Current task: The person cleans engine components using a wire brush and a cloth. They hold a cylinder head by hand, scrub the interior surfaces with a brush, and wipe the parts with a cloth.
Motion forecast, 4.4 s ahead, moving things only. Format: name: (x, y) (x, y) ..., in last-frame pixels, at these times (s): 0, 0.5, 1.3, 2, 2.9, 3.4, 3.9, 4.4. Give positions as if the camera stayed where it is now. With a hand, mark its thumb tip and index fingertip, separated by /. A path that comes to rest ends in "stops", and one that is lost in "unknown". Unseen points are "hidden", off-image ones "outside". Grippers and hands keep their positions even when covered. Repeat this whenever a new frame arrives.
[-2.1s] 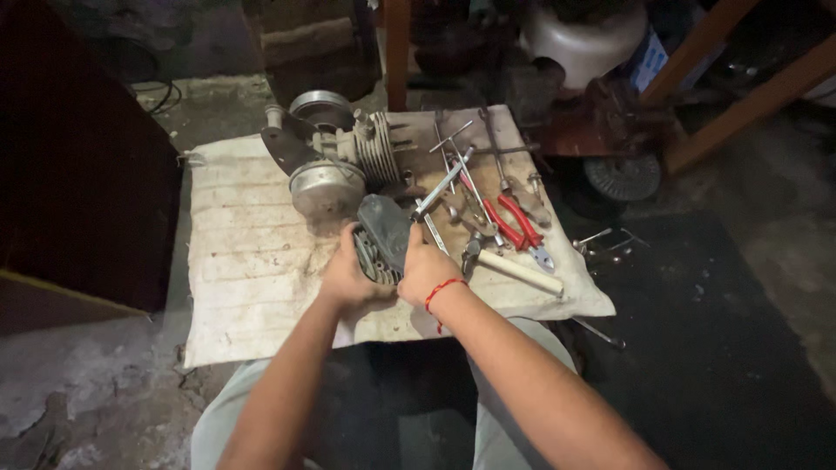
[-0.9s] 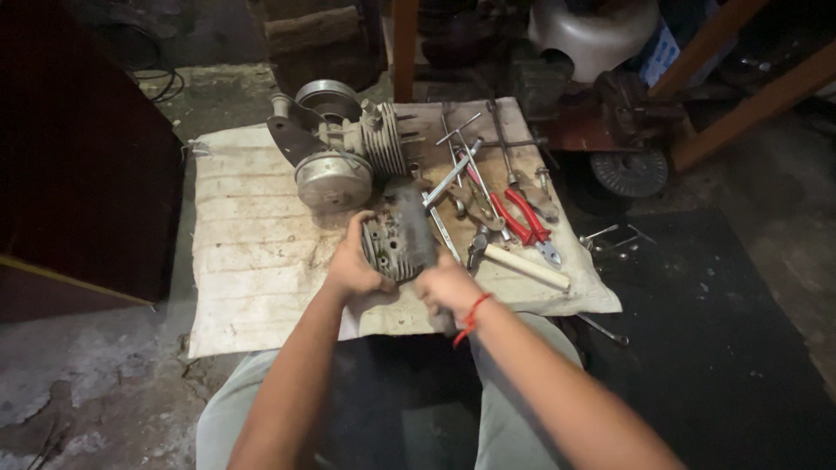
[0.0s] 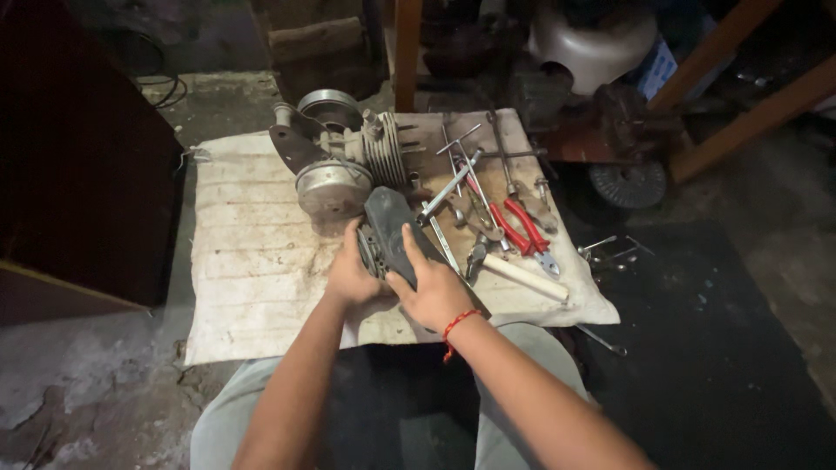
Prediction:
dark gray wire brush: (397, 238) (400, 243) (407, 237) (398, 239) (408, 247) (426, 274) (430, 224) (422, 231)
left hand: (395, 284)/(360, 216) (398, 284)/(364, 220) (399, 287)/(352, 218) (404, 284)/(355, 217) (398, 284)/(360, 218) (395, 276)/(366, 222) (400, 283)/(365, 223) (392, 258)/(363, 225)
right hand: (394, 280)/(410, 223) (394, 286)/(410, 229) (414, 278)/(421, 226) (408, 275)/(398, 233) (416, 289)/(416, 237) (434, 316)/(430, 267) (412, 255)/(440, 208) (406, 284)/(437, 227)

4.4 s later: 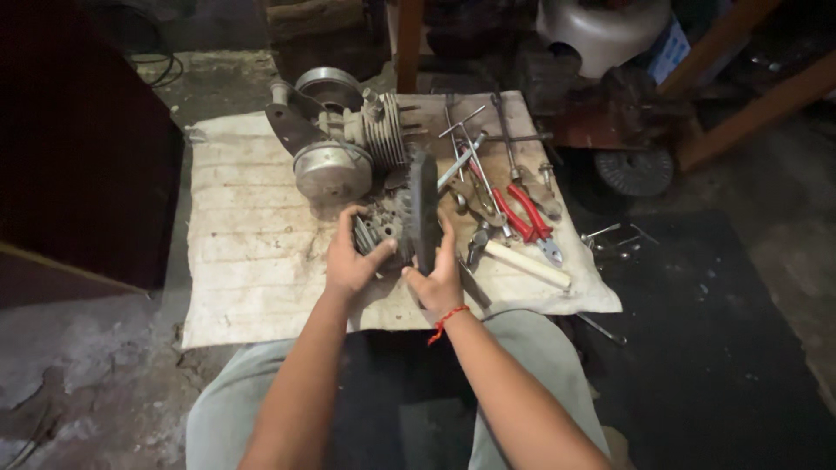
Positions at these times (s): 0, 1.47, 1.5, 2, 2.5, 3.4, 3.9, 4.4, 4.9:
dark gray wire brush: (423, 217) (396, 220) (395, 219) (397, 219) (393, 220) (395, 221) (393, 221) (402, 244) (394, 240)
left hand: (392, 244)/(363, 210) (374, 245)/(353, 201) (374, 245)/(353, 201) (383, 248)/(350, 198) (381, 250)/(350, 201) (386, 252)/(349, 196) (393, 266)/(351, 197) (387, 267)/(358, 198) (394, 270)/(349, 200)
right hand: (407, 271)/(439, 213) (399, 273)/(423, 212) (399, 273)/(423, 212) (398, 272)/(423, 216) (396, 272)/(421, 215) (403, 273)/(421, 217) (403, 274)/(419, 216) (425, 300)/(435, 239) (404, 279)/(405, 225)

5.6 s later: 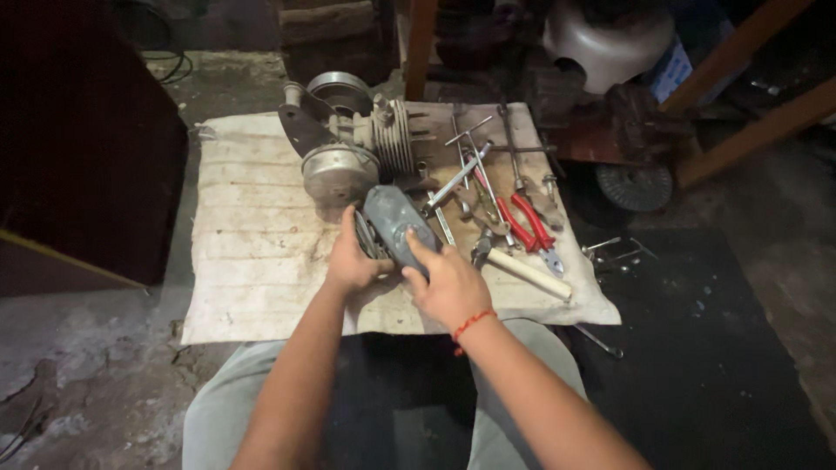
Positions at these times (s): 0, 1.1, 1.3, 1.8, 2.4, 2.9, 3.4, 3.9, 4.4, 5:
dark gray wire brush: (404, 232) (398, 236) (410, 255) (401, 224) (394, 234) (408, 252) (416, 242) (402, 243) (408, 260) (412, 269)
left hand: (392, 267)/(353, 202) (390, 270)/(351, 203) (389, 270)/(359, 199) (398, 271)/(357, 201) (390, 266)/(353, 197) (392, 275)/(355, 201) (399, 277)/(355, 202) (352, 220)/(356, 205) (356, 211)/(366, 222) (363, 216)/(366, 222)
right hand: (406, 274)/(408, 233) (404, 283)/(400, 241) (424, 301)/(413, 261) (406, 271)/(407, 228) (396, 281)/(398, 239) (416, 302)/(415, 259) (417, 276)/(421, 234) (402, 293)/(406, 240) (409, 310)/(417, 260) (421, 316)/(424, 269)

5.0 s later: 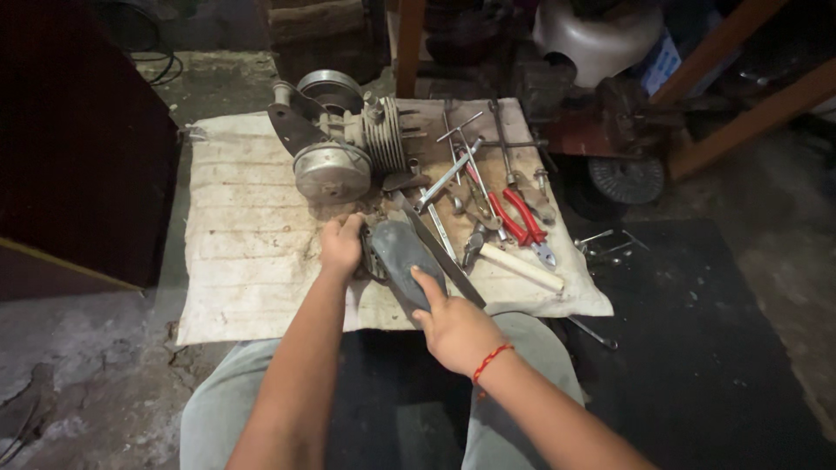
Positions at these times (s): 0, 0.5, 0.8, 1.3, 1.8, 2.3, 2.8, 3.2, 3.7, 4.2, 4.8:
dark gray wire brush: (408, 268) (433, 220) (402, 232) (416, 260) (410, 230) (437, 238) (436, 314) (399, 239) (400, 228) (438, 240) (428, 224)
finned metal cylinder head: (378, 248) (388, 236) (379, 244) (382, 236) (384, 242) (390, 242) (389, 239) (375, 243) (379, 242) (384, 236) (383, 230)
right hand: (418, 315)/(420, 267) (427, 271)/(454, 206) (408, 277)/(436, 216) (440, 308)/(452, 246) (431, 278)/(439, 215) (461, 296)/(457, 222) (473, 362)/(451, 281) (410, 299)/(418, 223) (412, 279)/(422, 202) (443, 290)/(457, 219) (413, 276)/(442, 219)

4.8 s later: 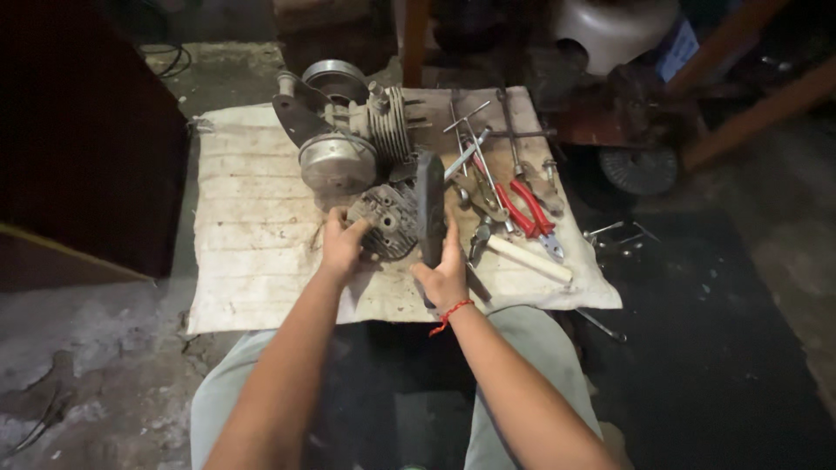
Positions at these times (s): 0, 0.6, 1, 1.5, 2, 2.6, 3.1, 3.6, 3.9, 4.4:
dark gray wire brush: (428, 215) (426, 216) (423, 216) (428, 216) (431, 216) (426, 217) (427, 219) (425, 221) (410, 221) (412, 223)
finned metal cylinder head: (384, 222) (390, 219) (381, 222) (386, 220) (359, 226) (385, 236) (354, 216) (355, 234) (354, 235) (382, 239)
left hand: (366, 220)/(355, 215) (394, 247)/(372, 197) (379, 243)/(361, 198) (387, 259)/(375, 190) (363, 260)/(357, 197) (385, 289)/(381, 191) (360, 223)/(336, 179) (324, 213)/(332, 190) (326, 225)/(329, 193) (413, 272)/(355, 195)
right hand: (415, 267)/(443, 210) (417, 266)/(442, 206) (415, 263)/(440, 204) (416, 265)/(442, 205) (408, 258)/(442, 205) (411, 260)/(446, 205) (412, 260)/(445, 205) (411, 263)/(438, 205) (410, 265)/(423, 207) (397, 270)/(424, 205)

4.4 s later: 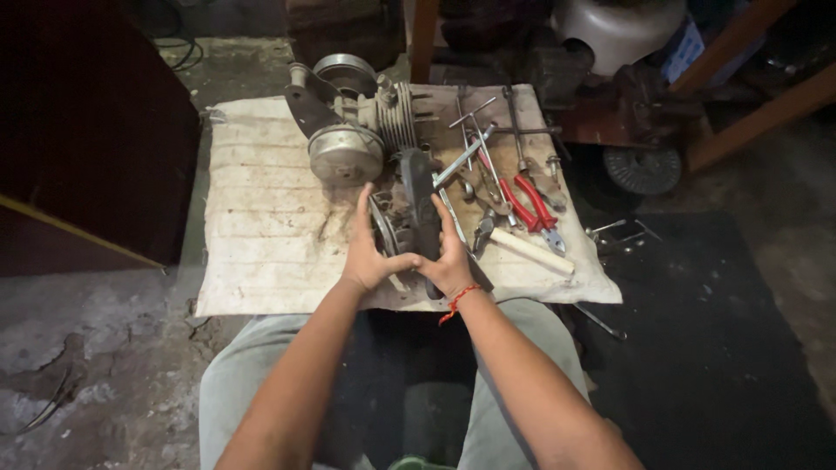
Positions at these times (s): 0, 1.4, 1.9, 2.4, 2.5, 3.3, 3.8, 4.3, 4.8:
dark gray wire brush: (421, 213) (382, 192) (380, 200) (377, 210) (378, 210) (361, 183) (386, 222) (382, 192) (408, 227)
finned metal cylinder head: (391, 227) (354, 218) (352, 217) (350, 221) (353, 221) (346, 218) (353, 217) (357, 217) (340, 206)
left hand: (420, 261)/(366, 182) (344, 216)/(349, 184) (336, 208)/(349, 204) (330, 213)/(348, 194) (335, 205)/(350, 213) (335, 217)/(341, 184) (342, 216)/(347, 185) (347, 216)/(348, 184) (306, 203)/(336, 199)
right hand: (405, 259)/(433, 195) (398, 251)/(395, 177) (399, 255)/(390, 182) (401, 264)/(387, 189) (405, 271)/(388, 197) (385, 242)/(370, 160) (415, 277)/(394, 204) (403, 255)/(400, 176) (429, 292)/(426, 220)

